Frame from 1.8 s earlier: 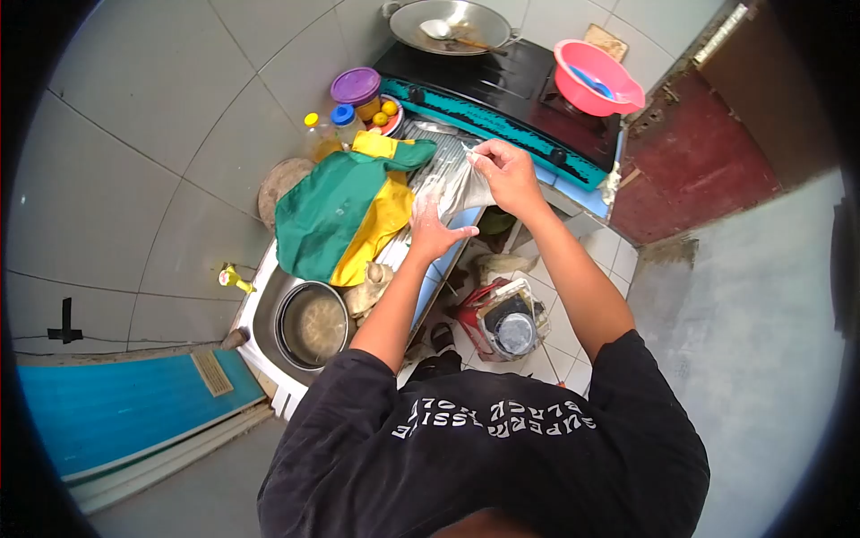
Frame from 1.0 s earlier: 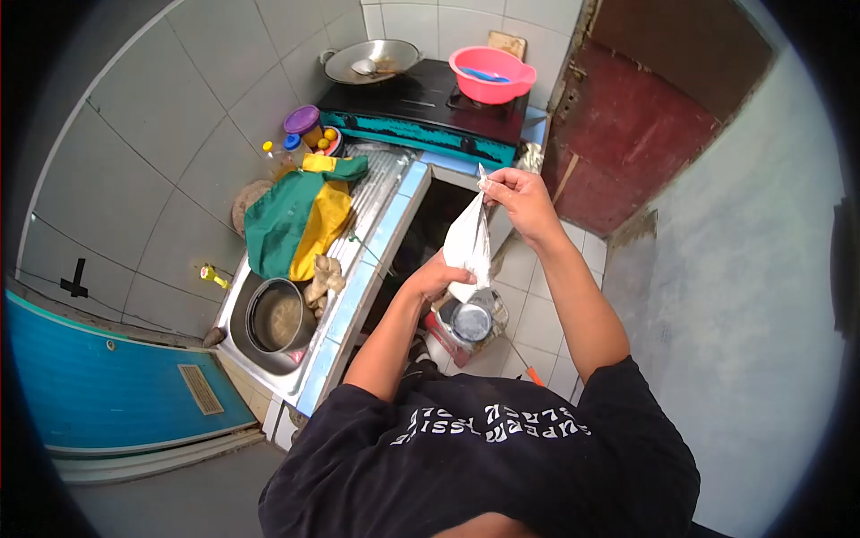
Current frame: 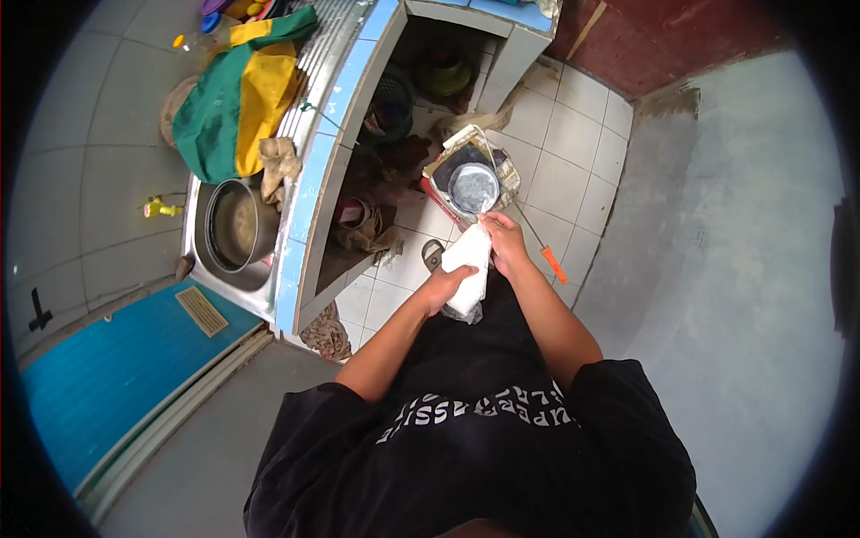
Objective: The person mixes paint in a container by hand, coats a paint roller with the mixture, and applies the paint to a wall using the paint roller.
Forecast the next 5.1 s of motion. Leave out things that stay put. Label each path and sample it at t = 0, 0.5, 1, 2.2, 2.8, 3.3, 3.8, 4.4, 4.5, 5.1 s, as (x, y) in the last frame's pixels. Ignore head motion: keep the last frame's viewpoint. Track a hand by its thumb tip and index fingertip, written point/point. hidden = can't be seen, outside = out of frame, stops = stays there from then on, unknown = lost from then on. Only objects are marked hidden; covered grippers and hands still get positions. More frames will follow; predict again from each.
plastic bag of white paint: (468, 266) (467, 242) (468, 234) (474, 233) (472, 243) (454, 228) (477, 232) (466, 243) (474, 237) (469, 234)
left hand: (475, 270)/(478, 265) (473, 241)/(473, 241) (473, 230)/(474, 232) (480, 231)/(479, 231) (476, 239)/(476, 242) (458, 225)/(459, 226) (482, 230)/(481, 231) (470, 240)/(470, 242) (478, 236)/(478, 240) (474, 234)/(475, 236)
right hand: (480, 213)/(478, 215) (473, 204)/(472, 207) (471, 198)/(469, 203) (476, 200)/(473, 207) (476, 211)/(473, 217) (457, 194)/(455, 200) (485, 201)/(482, 205) (471, 210)/(469, 215) (480, 206)/(477, 211) (476, 201)/(473, 206)

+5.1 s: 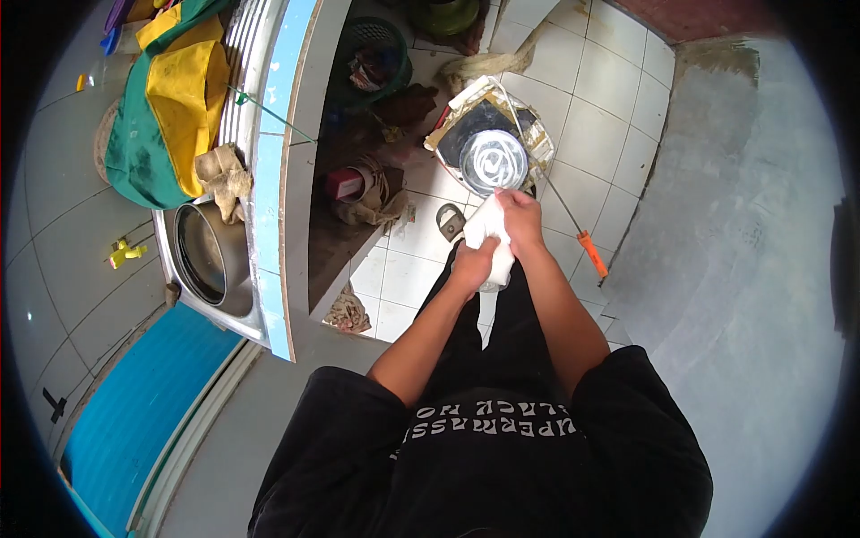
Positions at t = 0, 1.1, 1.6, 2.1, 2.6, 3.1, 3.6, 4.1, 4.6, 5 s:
left hand: (496, 240)/(496, 237) (498, 242)/(499, 239) (491, 249)/(490, 241) (496, 245)/(497, 243) (511, 235)/(511, 237) (504, 244)/(499, 236) (508, 251)/(505, 252) (511, 254)/(507, 254) (506, 255)/(504, 257) (504, 258)/(502, 257)
right hand: (498, 190)/(494, 195) (498, 194)/(497, 201) (482, 200)/(483, 207) (492, 199)/(491, 206) (509, 189)/(507, 195) (506, 187)/(502, 193) (501, 188)/(497, 193) (502, 183)/(496, 186) (508, 183)/(504, 188) (511, 191)/(505, 194)

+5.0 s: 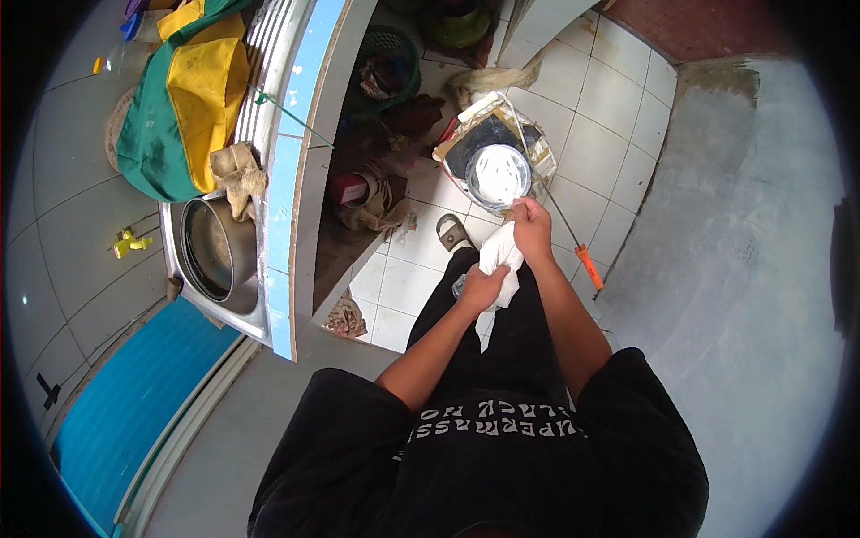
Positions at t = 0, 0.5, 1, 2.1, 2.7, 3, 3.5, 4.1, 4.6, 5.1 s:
plastic bag of white paint: (501, 260) (495, 260) (494, 256) (486, 247) (492, 254) (485, 251) (345, 109) (246, 20) (262, 27) (267, 27)
left hand: (506, 267)/(504, 267) (496, 265)/(496, 264) (491, 268)/(491, 266) (488, 253)/(480, 256) (491, 261)/(485, 263) (481, 258)/(481, 253) (344, 130)/(349, 117) (237, 35)/(245, 22) (235, 40)/(241, 26) (252, 38)/(248, 29)
right hand: (515, 204)/(509, 207) (514, 202)/(508, 206) (517, 204)/(511, 205) (500, 194)/(494, 197) (516, 207)/(510, 207) (513, 204)/(507, 207) (352, 19)/(354, 29) outside outside (273, 1)/(279, 0)

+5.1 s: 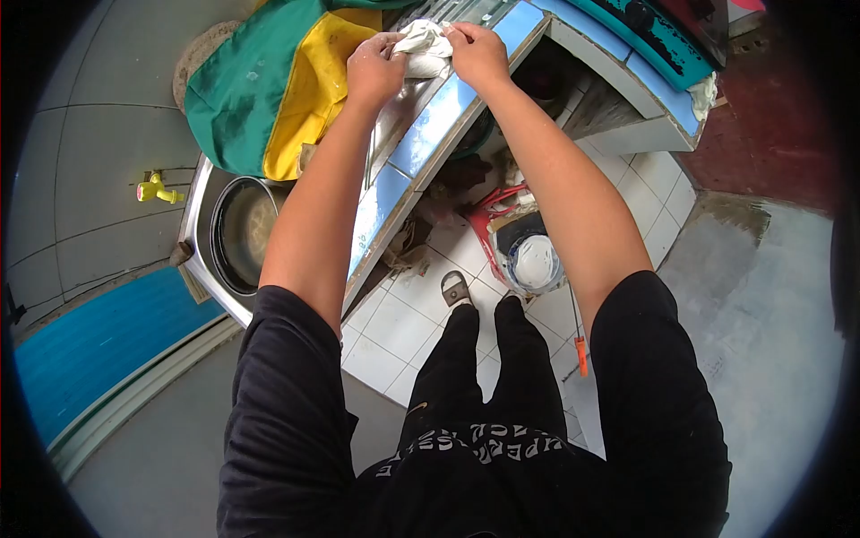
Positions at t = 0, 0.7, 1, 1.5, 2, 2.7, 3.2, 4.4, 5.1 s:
left hand: (403, 52)/(399, 38) (417, 78)/(413, 55) (420, 83)/(415, 58) (428, 85)/(416, 60) (425, 90)/(414, 62) (428, 92)/(415, 69) (411, 86)/(396, 52) (410, 97)/(394, 73) (410, 104)/(396, 78)
right hand: (447, 29)/(446, 30) (471, 66)/(472, 61) (482, 76)/(482, 68) (472, 71)/(478, 69) (471, 79)/(487, 63) (463, 57)/(471, 54) (428, 57)/(432, 57) (458, 63)/(453, 52) (469, 75)/(466, 55)

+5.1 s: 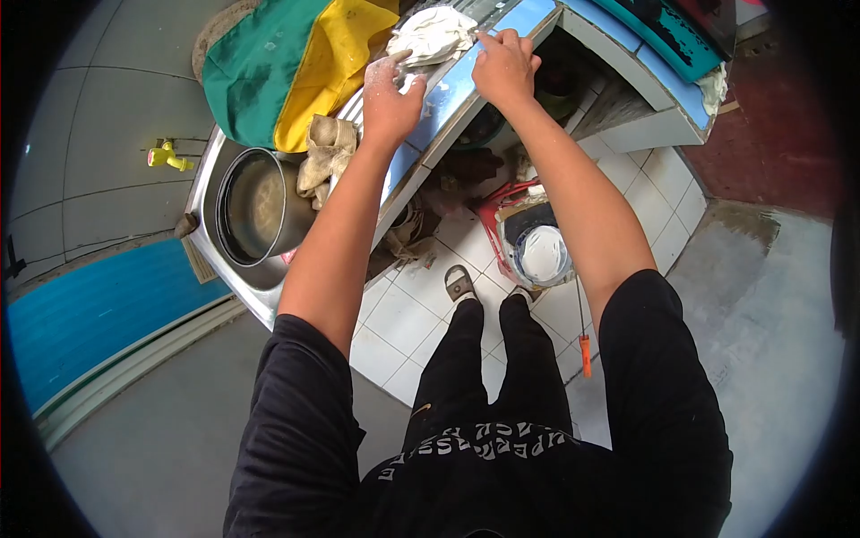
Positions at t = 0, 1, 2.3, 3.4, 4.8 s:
left hand: (422, 78)/(409, 53) (509, 244)/(504, 224) (423, 54)/(417, 30) (398, 38)/(394, 32) (398, 45)/(389, 31)
right hand: (481, 56)/(478, 37) (593, 295)/(608, 286) (486, 35)/(489, 23) (453, 13)/(457, 17) (461, 28)/(465, 28)

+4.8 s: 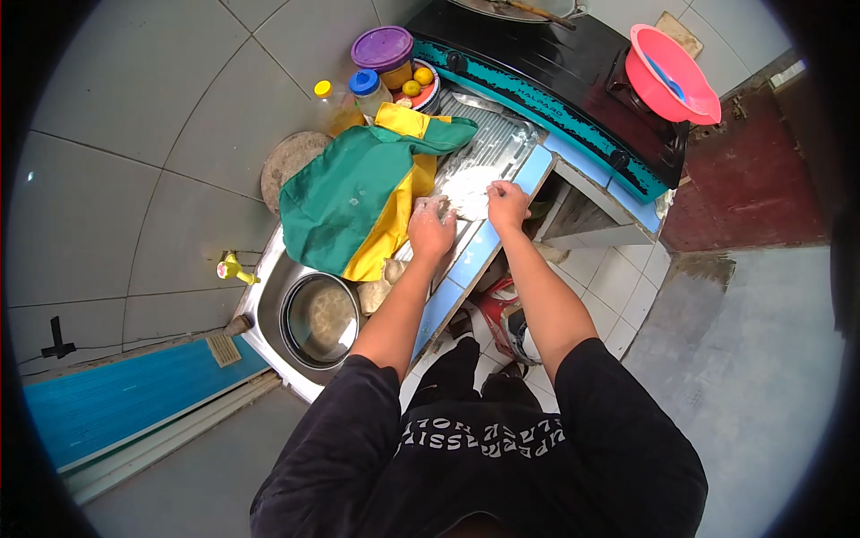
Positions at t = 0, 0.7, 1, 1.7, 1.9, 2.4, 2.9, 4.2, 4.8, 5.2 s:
round clear plastic container: (529, 343) (529, 343) (529, 343) (529, 343) (529, 343) (538, 340) (540, 345) (398, 434) (339, 386) (320, 354)
left hand: (452, 213)/(444, 199) (447, 215)/(439, 204) (447, 220)/(439, 209) (522, 345)/(520, 334) (518, 369)/(511, 361) (525, 348)/(513, 347) (523, 357)/(516, 357) (379, 459)/(369, 443) (330, 411)/(323, 399) (307, 377)/(304, 367)
right hand: (489, 190)/(491, 188) (471, 200)/(472, 190) (490, 220)/(495, 204) (576, 346)/(579, 339) (575, 363)/(576, 357) (552, 348)/(555, 346) (558, 354)/(562, 344) (429, 447)/(432, 423) (364, 402)/(369, 376) (336, 358)/(345, 341)

